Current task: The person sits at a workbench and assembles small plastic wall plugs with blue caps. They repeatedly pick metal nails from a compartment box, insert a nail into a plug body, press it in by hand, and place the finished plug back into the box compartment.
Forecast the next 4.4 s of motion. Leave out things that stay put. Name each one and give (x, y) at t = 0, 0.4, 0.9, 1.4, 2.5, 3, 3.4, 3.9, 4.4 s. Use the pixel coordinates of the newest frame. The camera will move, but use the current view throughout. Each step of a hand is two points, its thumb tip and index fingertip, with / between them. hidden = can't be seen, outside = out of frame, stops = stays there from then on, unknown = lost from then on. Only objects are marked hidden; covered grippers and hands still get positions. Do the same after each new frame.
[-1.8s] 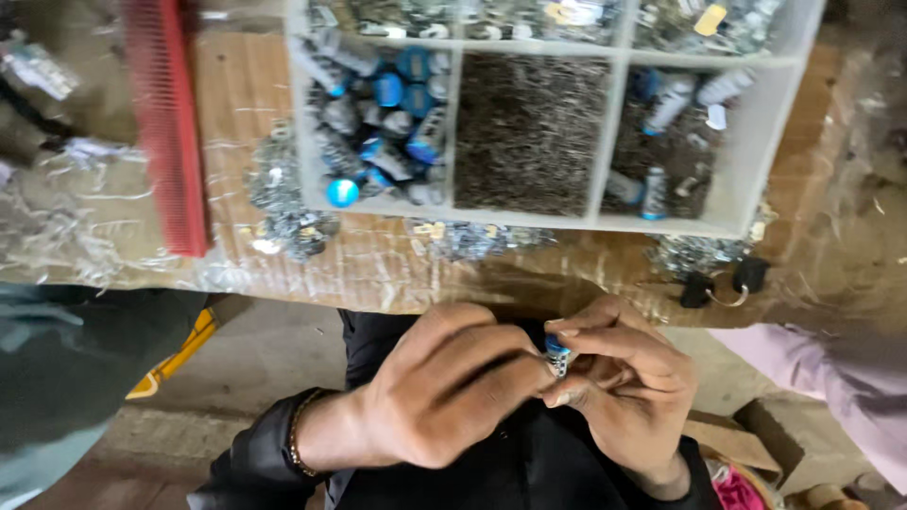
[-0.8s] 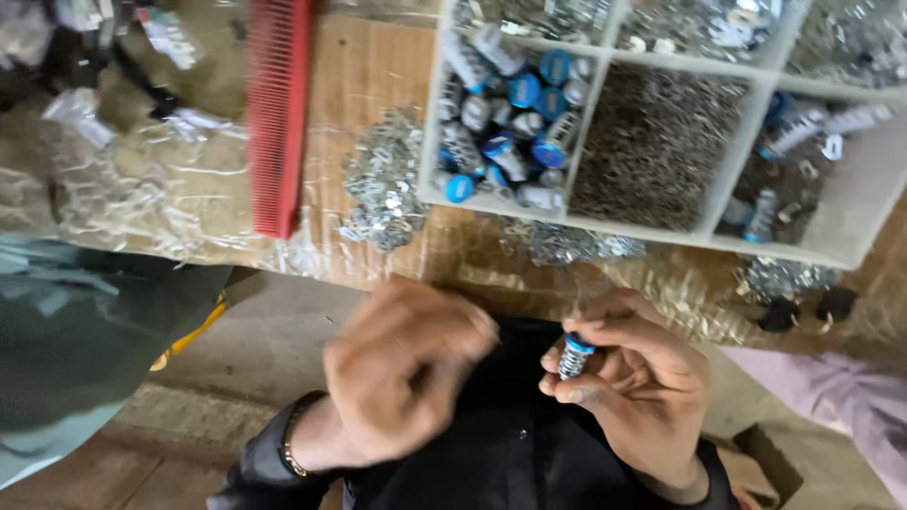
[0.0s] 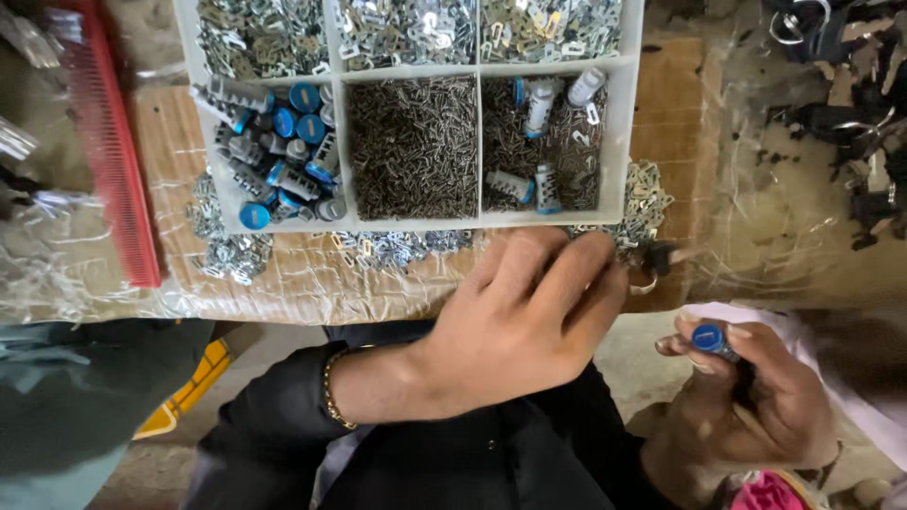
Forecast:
grey lock cylinder with blue cap: (711, 341) (482, 354) (451, 389) (451, 386) (460, 395) (485, 342) (464, 300) (461, 298) (457, 298)
pair of black-headed keys on a ring: (645, 264) (397, 365) (420, 406) (407, 435) (429, 408) (310, 363) (407, 358) hidden hidden
left hand: (595, 295)/(625, 259) (435, 361)/(407, 347) (396, 393)/(402, 382) (401, 421)/(402, 403) (415, 393)/(417, 378) (342, 349)/(324, 323) (406, 364)/(405, 334) (458, 336)/(452, 322) (453, 331)/(469, 313)
right hand: (711, 337)/(731, 326) (506, 360)/(502, 339) (467, 386)/(459, 369) (476, 382)/(458, 366) (459, 386)/(469, 370) (491, 333)/(483, 321) (485, 311)/(465, 289) (492, 314)/(469, 290) (495, 325)/(469, 293)

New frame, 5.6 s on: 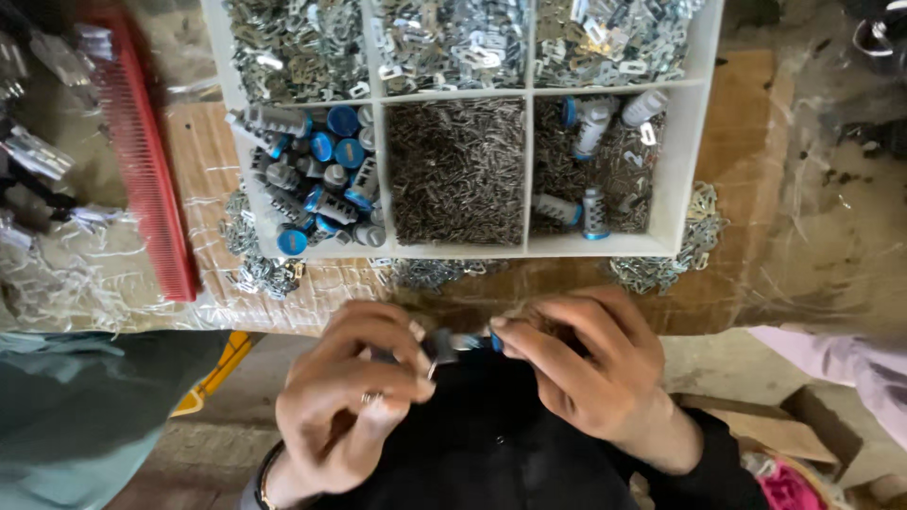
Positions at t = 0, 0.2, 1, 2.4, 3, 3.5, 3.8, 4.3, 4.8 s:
grey lock cylinder with blue cap: (497, 337) (513, 367) (494, 368) hidden hidden hidden hidden hidden hidden
grey lock cylinder with blue cap: (594, 214) (594, 214) (594, 214) (627, 71) (532, 145) (533, 170) (532, 182) (526, 188) (551, 162)
pair of black-headed keys on a ring: (425, 354) (456, 365) (456, 387) hidden hidden hidden hidden hidden hidden
left hand: (422, 387)/(432, 380) (457, 385)/(459, 360) (471, 389)/(470, 376) (462, 178)/(446, 153) (485, 181)/(462, 154) (490, 190)/(475, 166) (485, 188)/(472, 164) (468, 178)/(464, 159) (509, 188)/(492, 163)
right hand: (515, 339)/(504, 320) (510, 351)/(513, 331) (491, 362)/(504, 347) (692, 30)/outside (547, 194)/(546, 122) (538, 193)/(557, 128) (542, 200)/(558, 144) (531, 195)/(549, 147) (553, 187)/(575, 125)

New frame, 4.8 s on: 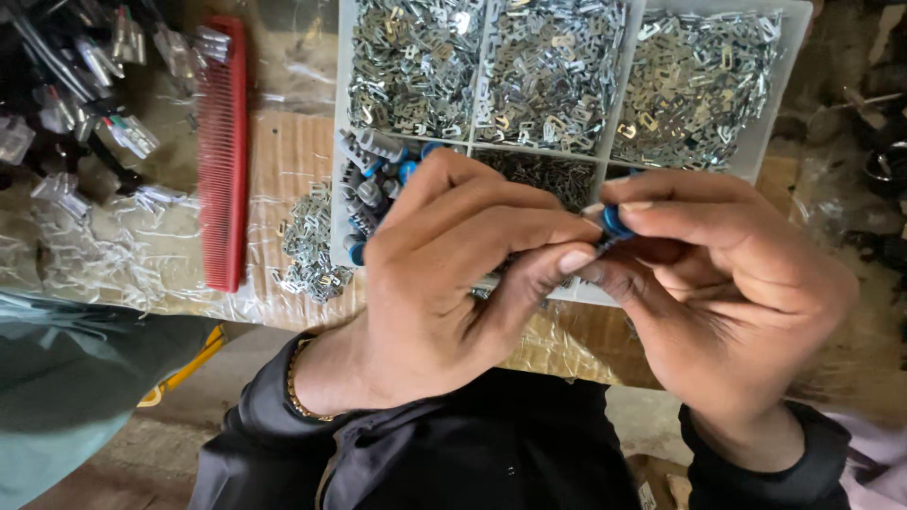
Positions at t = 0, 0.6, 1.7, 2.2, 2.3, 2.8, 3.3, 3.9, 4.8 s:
grey lock cylinder with blue cap: (611, 228) (598, 239) (597, 227) (615, 215) (617, 214) (605, 236) (594, 238) (616, 221) (614, 217)
left hand: (583, 247)/(576, 225) (567, 255)/(565, 227) (570, 237)/(554, 215) (552, 214)/(548, 196) (546, 218)/(539, 205) (575, 249)/(567, 229) (561, 255)/(552, 237) (564, 230)/(567, 208) (574, 237)/(558, 217)
right hand: (608, 249)/(638, 202) (604, 255)/(630, 213) (598, 239)/(626, 198) (608, 237)/(647, 180) (607, 236)/(647, 179) (613, 251)/(640, 206) (606, 253)/(629, 220) (616, 245)/(655, 193) (611, 246)/(650, 190)

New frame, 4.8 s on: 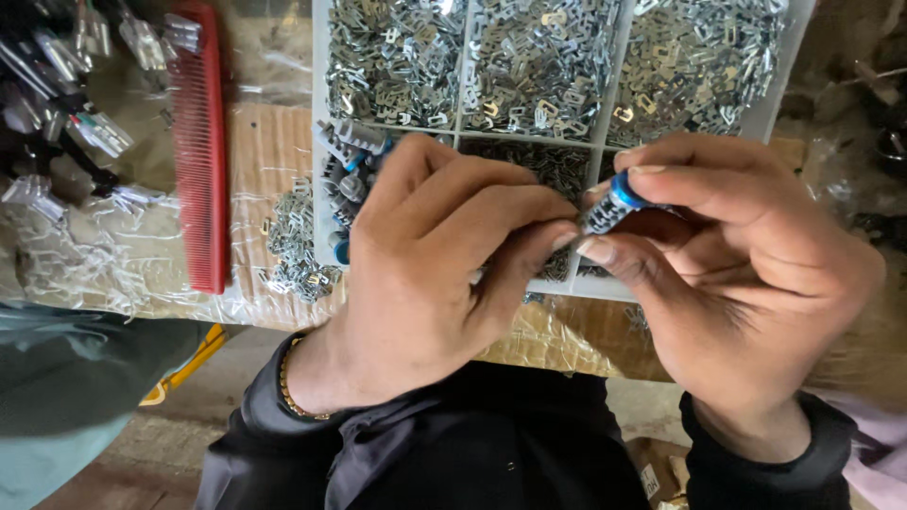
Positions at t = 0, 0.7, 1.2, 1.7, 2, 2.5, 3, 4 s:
grey lock cylinder with blue cap: (611, 205) (602, 212) (608, 229) (625, 199) (610, 219) (601, 231) (606, 225) (589, 257)
left hand: (568, 228)/(551, 207) (574, 208)/(548, 182) (568, 251)/(543, 225) (534, 213)/(535, 181) (559, 231)/(553, 205) (561, 232)/(560, 217) (550, 243)/(542, 221) (542, 273)/(512, 269)
right hand: (608, 235)/(648, 175) (594, 233)/(628, 183) (606, 255)/(643, 203) (609, 221)/(660, 163) (611, 238)/(654, 188) (602, 244)/(642, 207) (610, 238)/(637, 199) (581, 266)/(621, 248)

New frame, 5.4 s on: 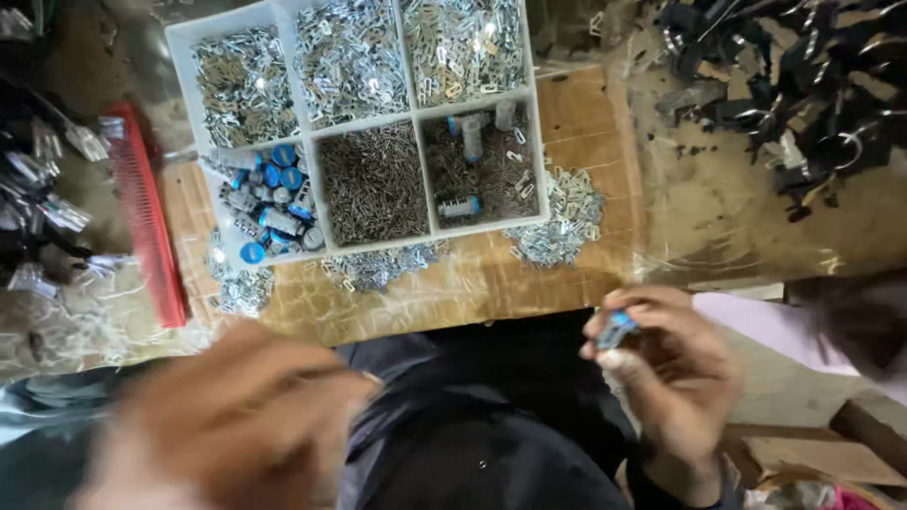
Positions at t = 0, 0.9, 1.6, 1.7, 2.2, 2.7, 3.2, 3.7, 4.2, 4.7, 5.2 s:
grey lock cylinder with blue cap: (614, 331) (624, 350) (436, 388) (431, 370) (449, 361) (479, 363) (568, 383) (534, 367) (478, 373) (449, 411) (520, 368)
left hand: (370, 378)/(386, 363) (406, 343)/(413, 318) (348, 338)/(284, 286) (346, 342)/(285, 291) (333, 352)/(327, 337) (448, 386)/(452, 363) (501, 296)/(487, 226) (435, 350)/(433, 337) (455, 386)/(447, 361) (438, 418)/(430, 374) (446, 332)/(428, 277)
right hand: (615, 359)/(638, 319) (624, 381)/(648, 324) (441, 410)/(434, 361) (436, 398)/(431, 351) (454, 386)/(452, 334) (491, 397)/(486, 354) (564, 405)/(579, 360) (534, 389)/(539, 344) (490, 394)/(488, 353) (469, 424)/(462, 399) (519, 395)/(530, 352)

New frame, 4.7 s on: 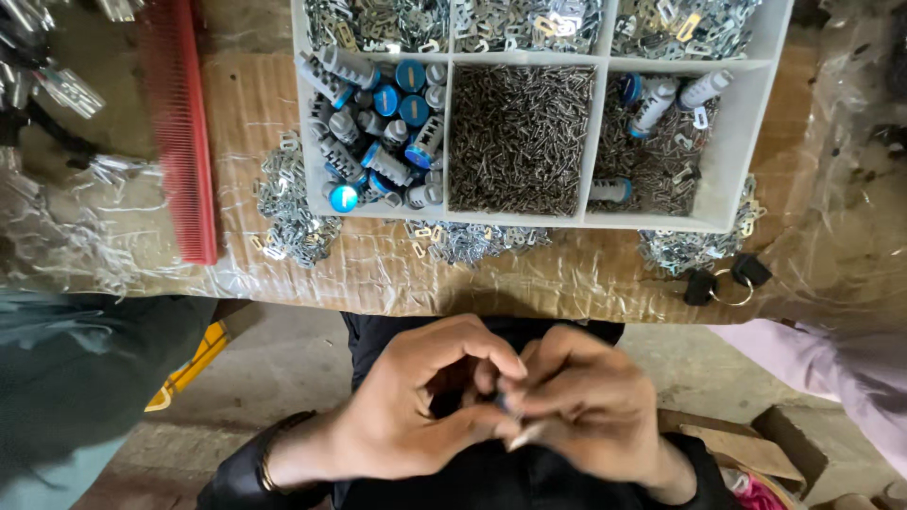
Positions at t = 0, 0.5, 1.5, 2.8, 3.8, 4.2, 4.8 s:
grey lock cylinder with blue cap: (507, 405) (596, 375) (569, 366) (595, 380) (555, 413) (643, 400) (562, 361)
left hand: (509, 418)/(510, 371) (528, 325)/(535, 266) (541, 381)/(553, 367) (523, 350)/(529, 331) (554, 405)/(574, 376) (602, 336)/(622, 274) (468, 367)/(477, 361)
right hand: (526, 421)/(528, 397) (588, 402)/(614, 361) (564, 390)/(572, 348) (593, 397)/(600, 354) (567, 429)/(581, 389) (636, 418)/(654, 379) (564, 388)/(577, 337)

